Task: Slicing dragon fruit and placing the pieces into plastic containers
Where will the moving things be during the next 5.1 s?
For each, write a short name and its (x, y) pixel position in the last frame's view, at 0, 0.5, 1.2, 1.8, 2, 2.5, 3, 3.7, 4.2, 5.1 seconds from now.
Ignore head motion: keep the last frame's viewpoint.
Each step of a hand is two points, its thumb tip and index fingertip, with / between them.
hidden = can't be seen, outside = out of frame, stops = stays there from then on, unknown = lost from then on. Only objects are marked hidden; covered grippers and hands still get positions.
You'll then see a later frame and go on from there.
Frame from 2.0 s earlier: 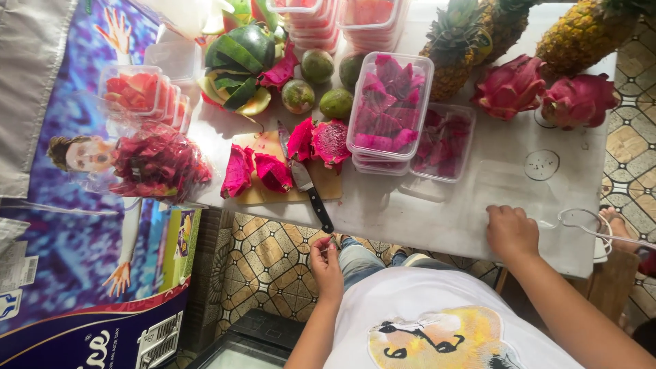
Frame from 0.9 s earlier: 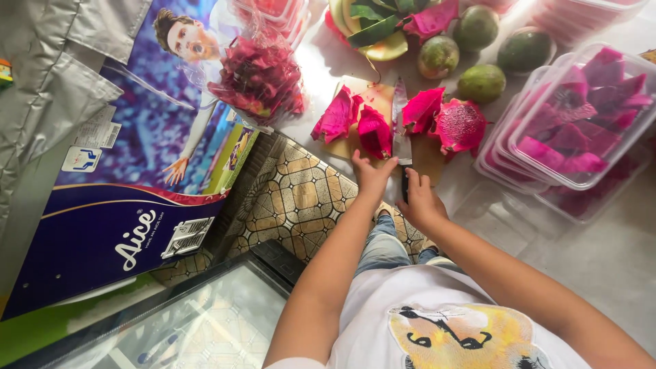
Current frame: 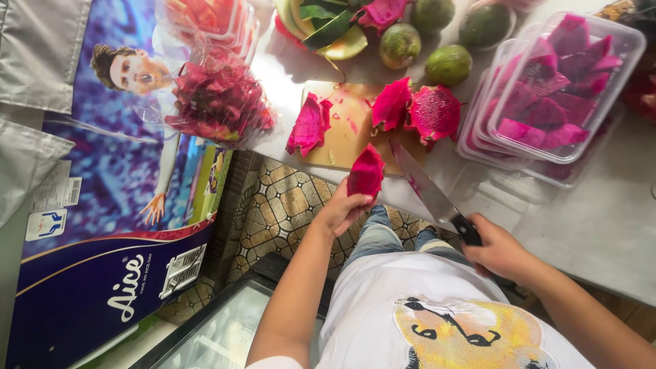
black-handled kitchen knife: (439, 203) (545, 260) (568, 278) (559, 281) (559, 281) (578, 279) (571, 294) (569, 293) (566, 292) (598, 273)
small dragon fruit wedge: (366, 174) (469, 195) (514, 211) (494, 213) (493, 213) (486, 218) (494, 213) (505, 214) (500, 214) (468, 214)
left hand: (373, 200)/(364, 176) (467, 227)/(448, 183) (507, 239)/(492, 198) (491, 240)/(471, 206) (490, 238)/(469, 211) (489, 240)/(464, 213) (490, 245)/(469, 198) (494, 246)/(481, 201) (493, 245)/(475, 209) (471, 243)/(446, 214)
right hand: (468, 254)/(459, 229) (581, 312)/(589, 284) (590, 320)/(594, 287) (586, 323)/(588, 289) (587, 321)/(587, 289) (607, 327)/(606, 291) (608, 340)/(604, 302) (602, 337)/(598, 297) (594, 333)/(595, 296) (621, 325)/(623, 294)

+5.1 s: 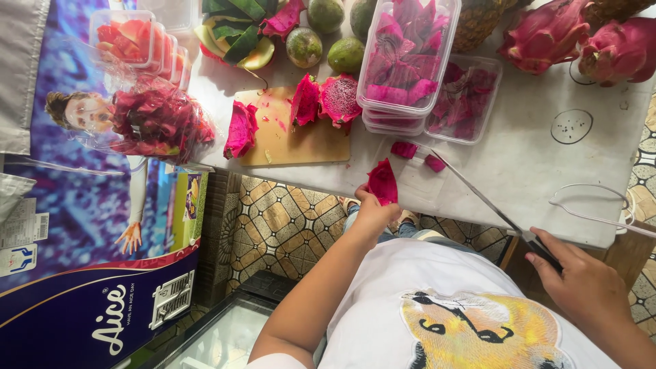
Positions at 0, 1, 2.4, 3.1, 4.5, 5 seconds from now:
black-handled kitchen knife: (500, 213) (448, 207) (338, 182) (353, 183) (366, 174) (384, 188)
small dragon fruit wedge: (382, 182) (350, 184) hidden hidden hidden hidden
left hand: (395, 210)/(374, 190) (354, 219)/(344, 183) (113, 98)/(112, 76) (74, 84)/(84, 79) (37, 72)/(16, 64) (316, 89)/(299, 79)
right hand: (533, 259)/(534, 231) (486, 249)/(480, 219) (360, 217)/(359, 188) (373, 217)/(372, 192) (378, 215)/(386, 193) (394, 233)/(403, 207)

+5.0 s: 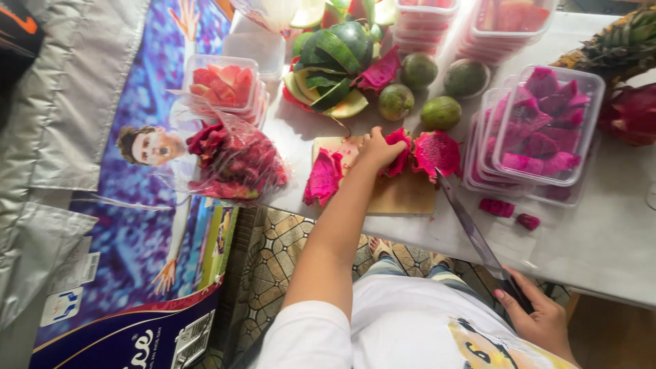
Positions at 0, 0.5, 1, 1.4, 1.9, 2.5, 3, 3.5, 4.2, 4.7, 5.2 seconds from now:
black-handled kitchen knife: (482, 246) (482, 241) (460, 226) (455, 217) (454, 221) (449, 215) (449, 213) (448, 211) (446, 214) (451, 220) (532, 265)
seed-speckled dragon fruit wedge: (398, 152) (394, 158) (381, 192) (377, 194) (376, 195) (376, 192) (377, 192) (378, 190) (380, 191) (385, 199) (443, 222)
left hand: (406, 142)/(379, 129) (401, 184)/(380, 153) (386, 218)/(364, 183) (380, 214)/(363, 186) (376, 214)/(363, 185) (372, 209)/(366, 185) (373, 206)/(368, 182) (375, 204)/(369, 182) (381, 212)/(370, 184) (383, 224)/(373, 193) (446, 252)/(430, 218)
right hand: (499, 295)/(505, 268) (508, 291)/(509, 263) (492, 261)/(492, 240) (487, 248)/(488, 229) (487, 250)/(485, 230) (482, 243)/(476, 219) (479, 241)/(475, 219) (478, 240)/(473, 219) (475, 244)/(470, 221) (483, 252)/(477, 229) (575, 318)/(568, 281)

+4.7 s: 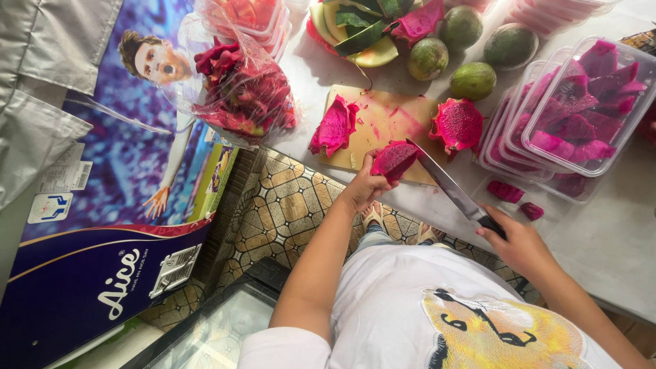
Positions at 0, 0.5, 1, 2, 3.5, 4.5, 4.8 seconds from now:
black-handled kitchen knife: (457, 195) (527, 251) (535, 271) (527, 277) (527, 289) (546, 300) (544, 300)
seed-speckled dragon fruit wedge: (395, 161) (450, 193) (485, 206) (484, 209) (491, 207) (499, 209) (498, 208)
left hand: (387, 186)/(383, 153) (447, 223)/(437, 187) (486, 239)/(469, 200) (486, 240)/(471, 205) (490, 239)/(477, 202) (492, 244)/(484, 206) (492, 245)/(485, 205)
right hand: (482, 231)/(481, 207) (555, 306)/(559, 272) (563, 322)/(569, 286) (558, 333)/(560, 294) (554, 337)/(554, 300) (582, 357)/(584, 319) (580, 358)/(580, 319)

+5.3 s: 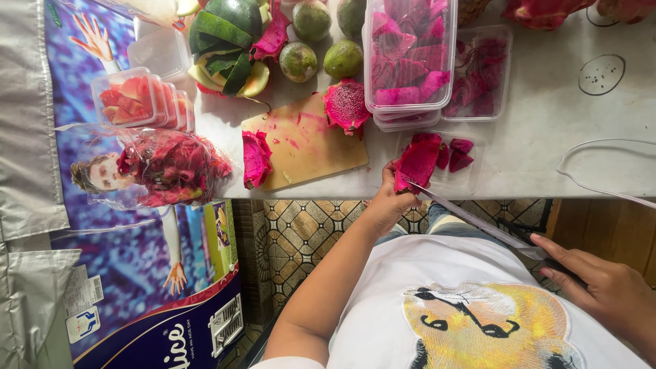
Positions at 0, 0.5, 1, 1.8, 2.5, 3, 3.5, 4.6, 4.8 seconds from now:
black-handled kitchen knife: (497, 232) (492, 239) (479, 235) (455, 219) (428, 192) (459, 207) (463, 208) (361, 163) (359, 164)
seed-speckled dragon fruit wedge: (416, 165) (402, 178) (371, 174) (113, 185) hidden hidden hidden hidden hidden
large dragon fruit piece: (346, 106) (346, 106) (346, 106) (346, 106) (346, 106) (346, 107) (356, 110) (320, 153) (323, 152)
left hand: (417, 202)/(404, 163) (394, 218)/(393, 167) (373, 215)/(356, 170) (121, 169)/(114, 169) (142, 136)/(110, 122) (318, 95)/(332, 98) (331, 103)/(341, 114) (302, 163)/(305, 155) (304, 164)/(308, 156)
right hand: (547, 277)/(535, 237) (540, 277)/(524, 238) (523, 266)/(507, 229) (500, 253)/(483, 218) (463, 233)/(455, 203) (483, 255)/(484, 224) (489, 253)/(488, 222) (394, 184)/(388, 165) (392, 185)/(387, 165)

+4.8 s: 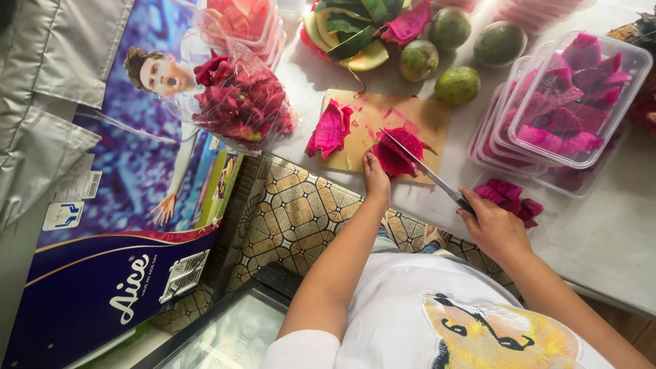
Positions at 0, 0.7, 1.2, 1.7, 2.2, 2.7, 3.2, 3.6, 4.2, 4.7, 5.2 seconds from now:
black-handled kitchen knife: (436, 178) (422, 172) (403, 162) (400, 153) (406, 161) (403, 167) (419, 149) (439, 109) (444, 105) (475, 103) (441, 106)
large dragon fruit piece: (398, 152) (396, 151) (395, 154) (381, 165) (385, 171) (387, 178) (375, 183) (388, 181) (392, 182) (396, 165) (377, 185)
left hand: (367, 154)/(370, 149) (364, 152)/(364, 148) (363, 155)/(367, 148) (351, 157)/(358, 164) (378, 133)/(371, 160) (385, 149)/(384, 166) (342, 155)/(372, 170) (351, 157)/(386, 166) (352, 162)/(380, 164) (353, 166)/(388, 159) (339, 155)/(389, 163)
right hand: (463, 212)/(463, 191) (449, 210)/(457, 202) (424, 198)/(431, 194) (419, 194)/(429, 189) (425, 201)/(433, 194) (423, 204)/(432, 195) (423, 191)/(427, 187) (418, 175)/(432, 156) (423, 180)/(434, 157) (434, 172)/(448, 150) (422, 176)/(436, 160)

